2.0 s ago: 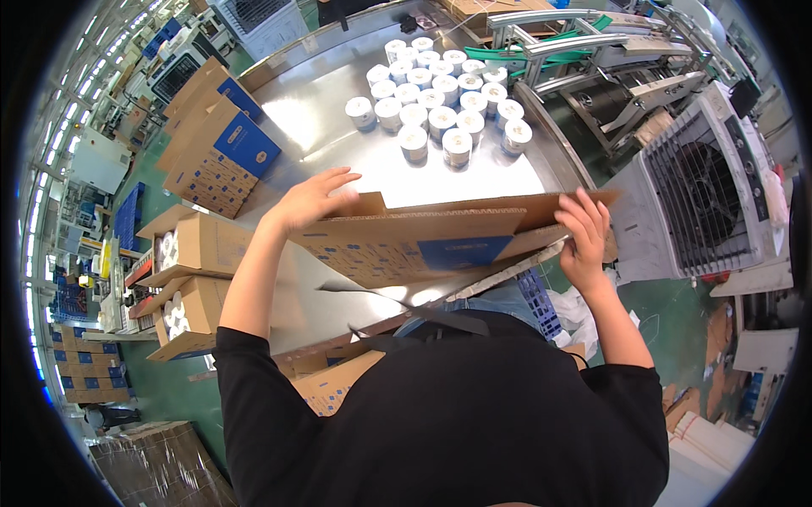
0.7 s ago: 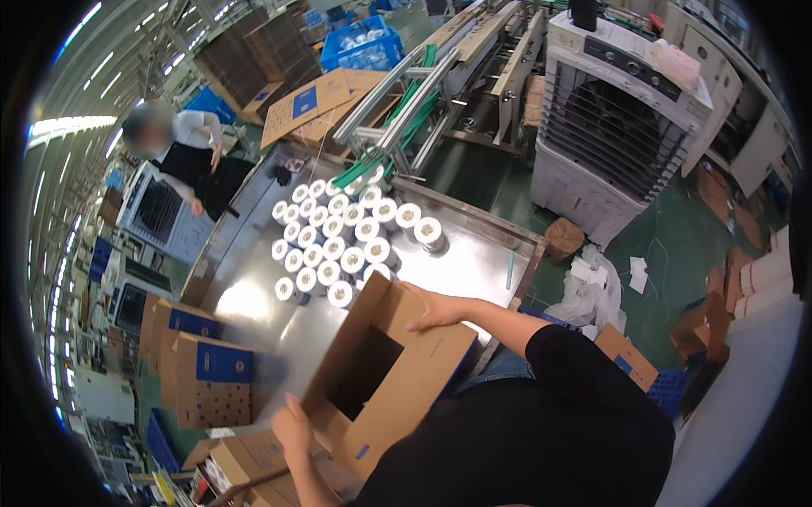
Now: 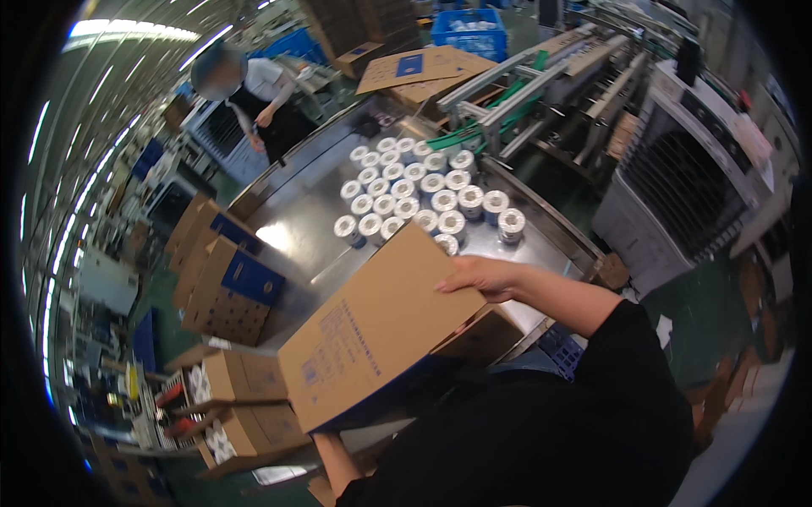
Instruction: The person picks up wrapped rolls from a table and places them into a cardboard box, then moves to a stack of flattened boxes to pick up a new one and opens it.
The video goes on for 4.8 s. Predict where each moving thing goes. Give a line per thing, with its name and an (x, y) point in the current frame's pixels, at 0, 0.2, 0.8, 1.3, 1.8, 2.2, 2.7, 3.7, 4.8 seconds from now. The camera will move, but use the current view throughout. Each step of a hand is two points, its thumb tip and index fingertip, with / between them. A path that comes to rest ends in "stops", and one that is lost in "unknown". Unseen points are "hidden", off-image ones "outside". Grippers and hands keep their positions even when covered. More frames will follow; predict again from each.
brown and blue cardboard box: (393, 332) (425, 301) (477, 286) (473, 323) (470, 345) (454, 349) (429, 364) stops
pair of wrapped paper rolls: hidden hidden hidden (445, 248) (445, 248) (445, 248) (450, 248) (380, 228) (391, 372)
pair of wrapped paper rolls: hidden hidden hidden (496, 212) (496, 212) (496, 212) (500, 214) (514, 190) (420, 356)
left hand: (333, 371)/(338, 365) (364, 379)/(378, 372) (384, 342)/(389, 337) (385, 379)/(377, 374) (392, 361)/(374, 354) (420, 286)/(407, 307) (467, 263)/(446, 253) (365, 242)/(365, 238) (394, 268)/(382, 274)
right hand: (441, 287)/(422, 285) (419, 283)/(401, 278) (402, 367)/(416, 349) (550, 234)/(547, 228) (532, 281)/(529, 273) (523, 302)/(519, 290) (522, 231)/(519, 211) (532, 198)/(532, 175) (435, 246)/(432, 237)

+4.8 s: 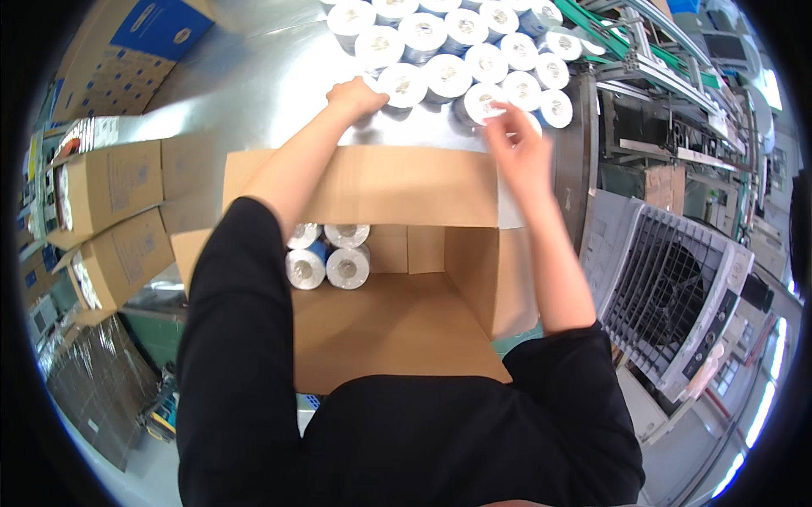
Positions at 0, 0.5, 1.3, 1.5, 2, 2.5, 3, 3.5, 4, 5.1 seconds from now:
pair of wrapped paper rolls: (381, 89) (367, 80) (382, 247) (371, 238) stops
pair of wrapped paper rolls: (521, 109) (523, 119) (459, 274) (425, 276) (406, 245) stops
pair of wrapped paper rolls: hidden hidden hidden (412, 77) (400, 69) (391, 94) (330, 61) (259, 263) (269, 263) (269, 263)
pair of wrapped paper rolls: hidden hidden hidden (499, 93) (499, 93) (483, 99) (528, 100) (337, 281) (308, 253) (308, 253)
pair of wrapped paper rolls: hidden hidden hidden hidden hidden hidden hidden (416, 60) (416, 60) (272, 157)
pair of wrapped paper rolls: hidden hidden hidden (548, 124) (548, 124) (548, 124) (548, 124) (548, 124) (548, 124) (518, 137)
left hand: (392, 93)/(369, 82) (370, 71)/(353, 66) (391, 249)/(395, 234) (369, 248)/(377, 236) (389, 83)/(403, 64) (390, 105)/(403, 80) (297, 58)/(290, 35) (262, 279)/(268, 262) (392, 92)/(397, 57) (272, 129)/(277, 109)
right hand: (480, 143)/(485, 123) (526, 138)/(523, 104) (504, 336)/(498, 293) (439, 304)/(432, 263) (508, 119)/(520, 110) (480, 119)/(492, 87) (537, 128)/(557, 96) (355, 309)/(337, 263) (506, 139)/(514, 134) (507, 151)/(522, 123)

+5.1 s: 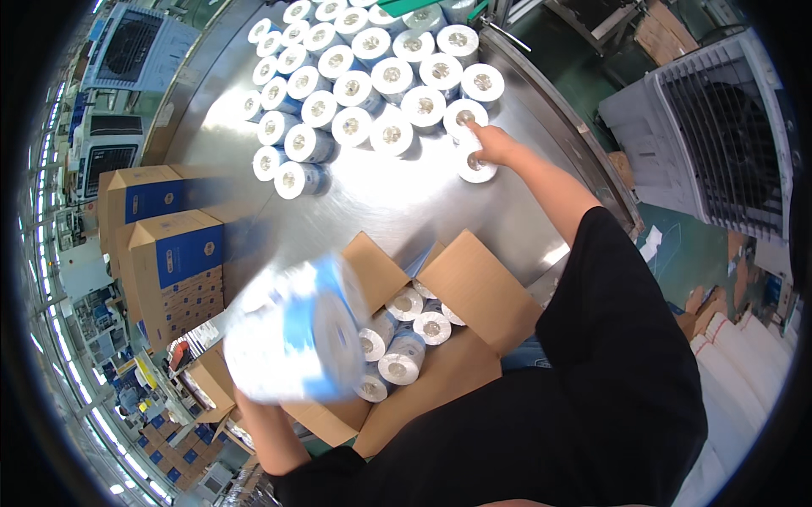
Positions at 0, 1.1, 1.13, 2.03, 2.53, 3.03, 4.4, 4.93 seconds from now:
pair of wrapped paper rolls: (298, 332) (417, 334) (427, 327) (427, 327) (427, 327) (427, 327) (427, 327) hidden
pair of wrapped paper rolls: (471, 141) (454, 310) (459, 309) (462, 301) stops
pair of wrapped paper rolls: hidden hidden hidden (362, 155) (380, 177) (296, 360) (336, 386) (336, 386)
pair of wrapped paper rolls: hidden hidden hidden (449, 139) (452, 162) (487, 142) (363, 370) (363, 370)
pair of wrapped paper rolls: hidden hidden hidden (294, 173) (294, 173) (294, 173) (291, 201) (396, 361)
pair of wrapped paper rolls: hidden hidden hidden hidden hidden (342, 142) (388, 152) (421, 268)
left hand: (280, 326)/(276, 309) (414, 350)/(416, 330) (409, 341)/(412, 321) (358, 161)/(356, 145) (394, 175)/(378, 166) (274, 348)/(281, 330) (287, 206)/(278, 194) (404, 371)/(402, 351)
right hand: (475, 158)/(466, 124) (476, 319)/(453, 289) (480, 319)/(459, 288) (454, 154)/(451, 122) (460, 179)/(459, 145) (521, 204)/(521, 137) (403, 162)/(387, 135) (500, 282)/(462, 209)

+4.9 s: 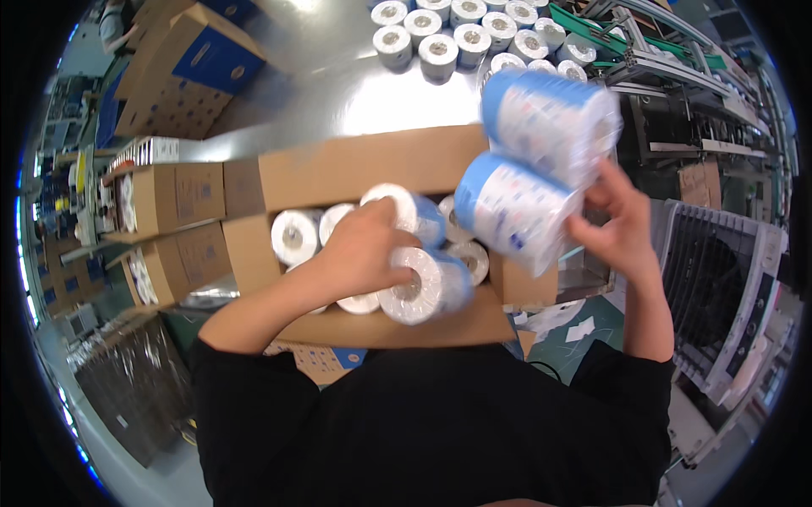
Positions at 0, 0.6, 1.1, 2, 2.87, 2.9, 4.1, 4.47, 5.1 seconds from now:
brown and blue cardboard box: (387, 241) (372, 220) (380, 199) (301, 129) (238, 68) stops
pair of wrapped paper rolls: (412, 253) (374, 297) (374, 297) (374, 297) hidden hidden hidden hidden hidden
pair of wrapped paper rolls: (537, 167) (457, 246) hidden hidden hidden hidden hidden hidden hidden
stack of flattened cardboard boxes: (324, 361) (324, 361) (324, 361) (324, 361) (324, 361) (324, 361) (325, 363) (327, 354) (308, 336)
left hand: (399, 274)/(410, 253) (297, 247)/(272, 221) (326, 240)/(318, 232) (256, 201)/(220, 180) (458, 374)/(457, 371) (459, 376)/(458, 372) (365, 374)/(372, 371) (365, 376)/(369, 368) (326, 373)/(329, 362)
right hand: (563, 224)/(579, 153) (485, 254)/(505, 211) (447, 214)/(446, 209) (362, 151)/(367, 137) (463, 278)/(453, 263) (463, 277)/(455, 264) (348, 308)/(352, 284) (335, 290)/(344, 269) (296, 265)/(310, 243)

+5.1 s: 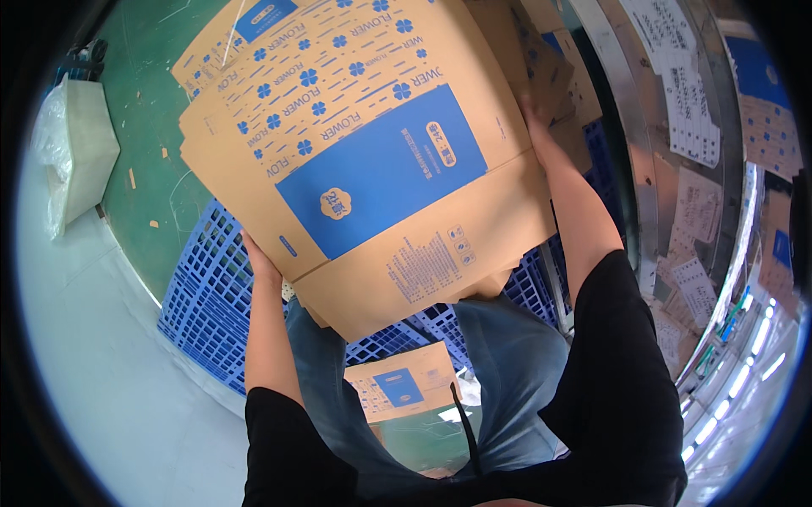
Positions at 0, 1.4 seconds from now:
stack of flattened cardboard boxes: (374, 165) (354, 189)
right hand: (519, 93)/(529, 105) (497, 159)/(472, 166)

